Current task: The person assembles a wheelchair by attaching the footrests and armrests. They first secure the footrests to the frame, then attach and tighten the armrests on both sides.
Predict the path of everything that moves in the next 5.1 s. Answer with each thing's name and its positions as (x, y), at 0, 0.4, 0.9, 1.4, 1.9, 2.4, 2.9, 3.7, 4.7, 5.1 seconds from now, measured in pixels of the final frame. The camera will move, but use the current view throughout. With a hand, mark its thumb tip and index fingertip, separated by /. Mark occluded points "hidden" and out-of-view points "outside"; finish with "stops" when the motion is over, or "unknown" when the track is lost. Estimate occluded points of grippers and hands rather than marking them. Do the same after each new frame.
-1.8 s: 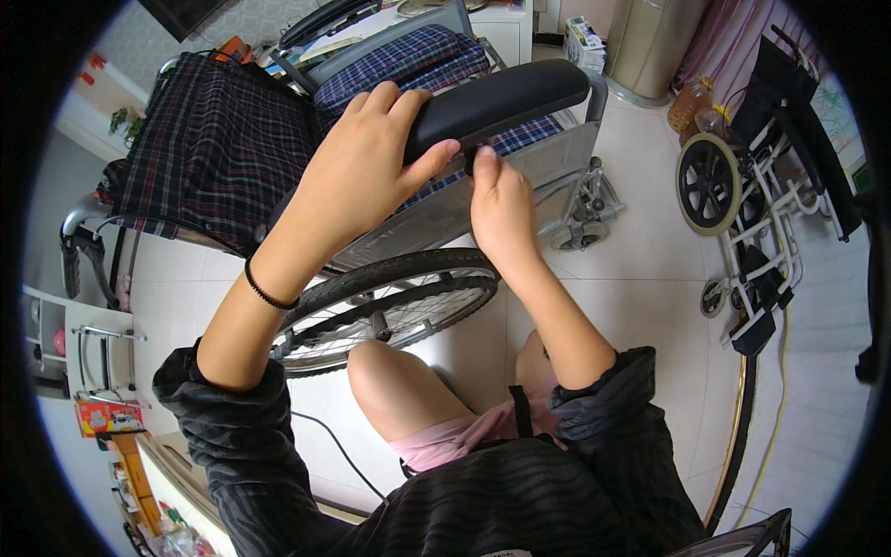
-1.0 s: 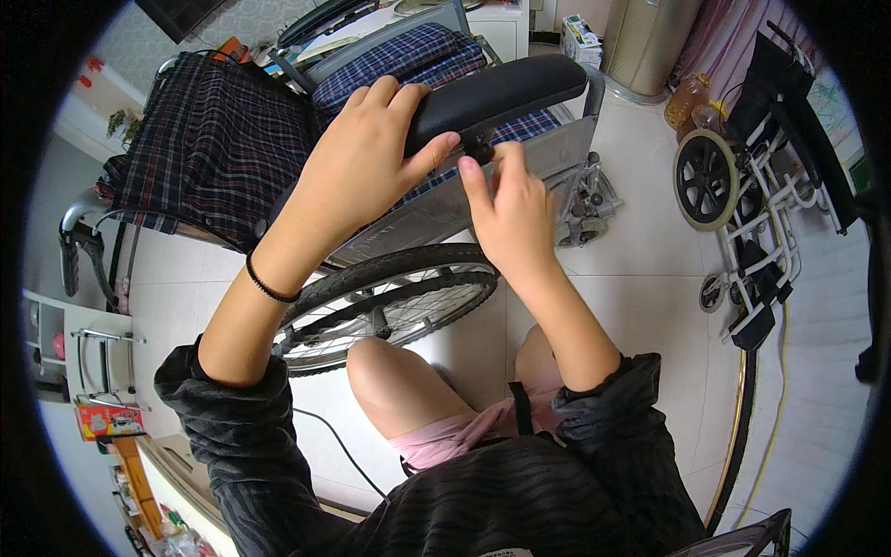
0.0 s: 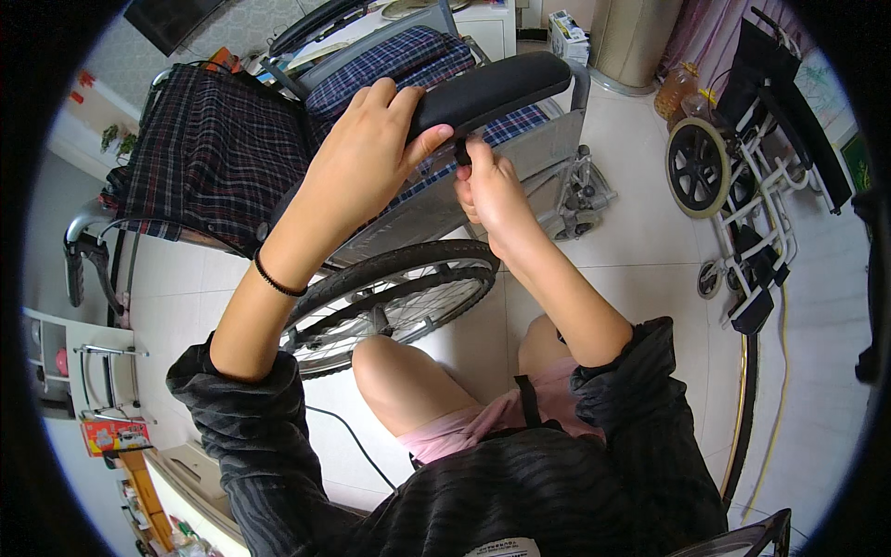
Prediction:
black padded armrest: (433, 111) (431, 113) (420, 117) (418, 114) (415, 111) (413, 113) (418, 117) (417, 118) (435, 109) (436, 112)
small black screw knob: (462, 153) (462, 154) (461, 151) (462, 144) (455, 145) (460, 146) (464, 143) (465, 147) (469, 151) (427, 190)
left hand: (447, 132)/(415, 99) (448, 125)/(417, 101) (434, 126)/(405, 94) (432, 119)/(403, 91) (422, 118)/(399, 90) (415, 78)/(409, 96) (374, 89)/(368, 85) (413, 140)/(381, 106) (464, 121)/(429, 88) (468, 126)/(433, 87)
right hand: (469, 131)/(466, 177) (467, 131)/(463, 175) (462, 133)/(464, 174) (471, 125)/(461, 168) (452, 133)/(460, 163) (452, 146)/(468, 170) (453, 151)/(478, 162) (449, 158)/(479, 142) (450, 163)/(475, 153) (407, 200)/(429, 183)

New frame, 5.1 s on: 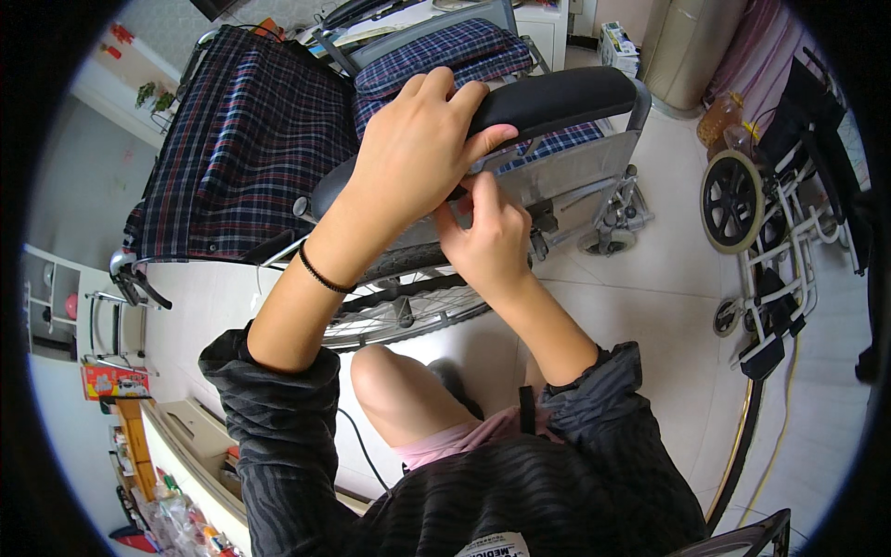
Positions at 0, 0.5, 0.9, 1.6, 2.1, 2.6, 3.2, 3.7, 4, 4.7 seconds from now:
small black screw knob: (458, 192) (481, 180) (481, 179) (479, 173) (487, 172) (484, 171) (481, 169) (470, 166) (470, 169) (478, 160)
left hand: (507, 133)/(476, 88) (506, 130)/(475, 87) (491, 113)/(469, 77) (470, 102)/(451, 94) (469, 104)/(449, 94) (480, 105)/(450, 128) (479, 114)/(441, 135) (480, 114)/(446, 136) (479, 113)/(444, 125) (478, 105)/(445, 102)
right hand: (437, 199)/(461, 186) (465, 188)/(492, 185) (470, 188)/(494, 178) (480, 168)/(487, 192) (480, 163)/(489, 187) (465, 170)/(481, 196) (465, 167)/(498, 169) (474, 150)/(452, 183) (475, 146)/(465, 187) (504, 149)/(484, 175)

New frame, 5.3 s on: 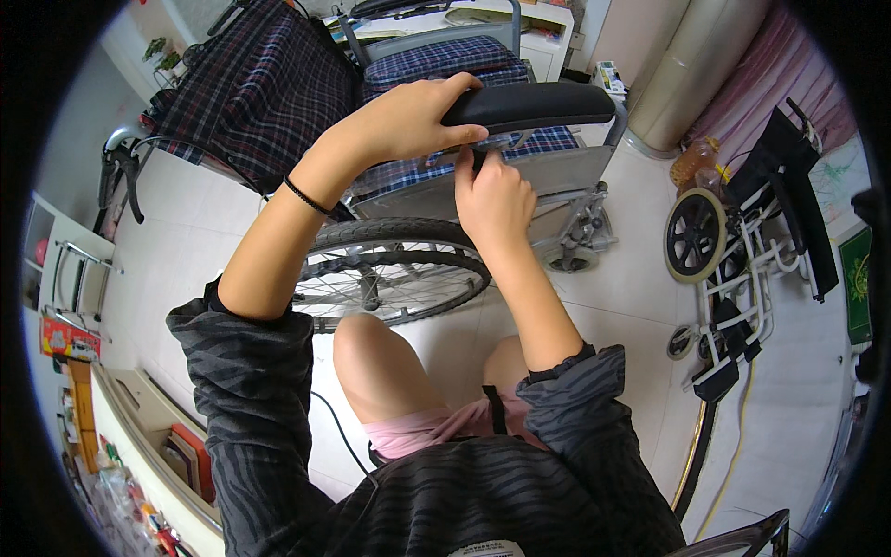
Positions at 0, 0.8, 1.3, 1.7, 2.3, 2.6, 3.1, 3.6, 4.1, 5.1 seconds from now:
small black screw knob: (477, 159) (483, 158) (503, 160) (498, 162) (488, 165) (496, 164) (491, 163) (485, 168) stops
left hand: (479, 134)/(475, 88) (490, 138)/(464, 129) (499, 142)/(478, 127) (498, 143)/(478, 126) (496, 144)/(474, 134) (494, 144)/(472, 130) (493, 146)/(470, 125) (489, 147)/(469, 130) (486, 146)/(467, 130) (337, 248)/(327, 198)
right hand: (464, 154)/(483, 171) (487, 141)/(472, 170) (490, 155)/(503, 166) (485, 165)/(507, 157) (479, 171)/(497, 154) (476, 173)/(503, 160) (479, 173)/(495, 164) (472, 178)/(493, 161) (467, 179)/(486, 164) (515, 188)/(520, 184)

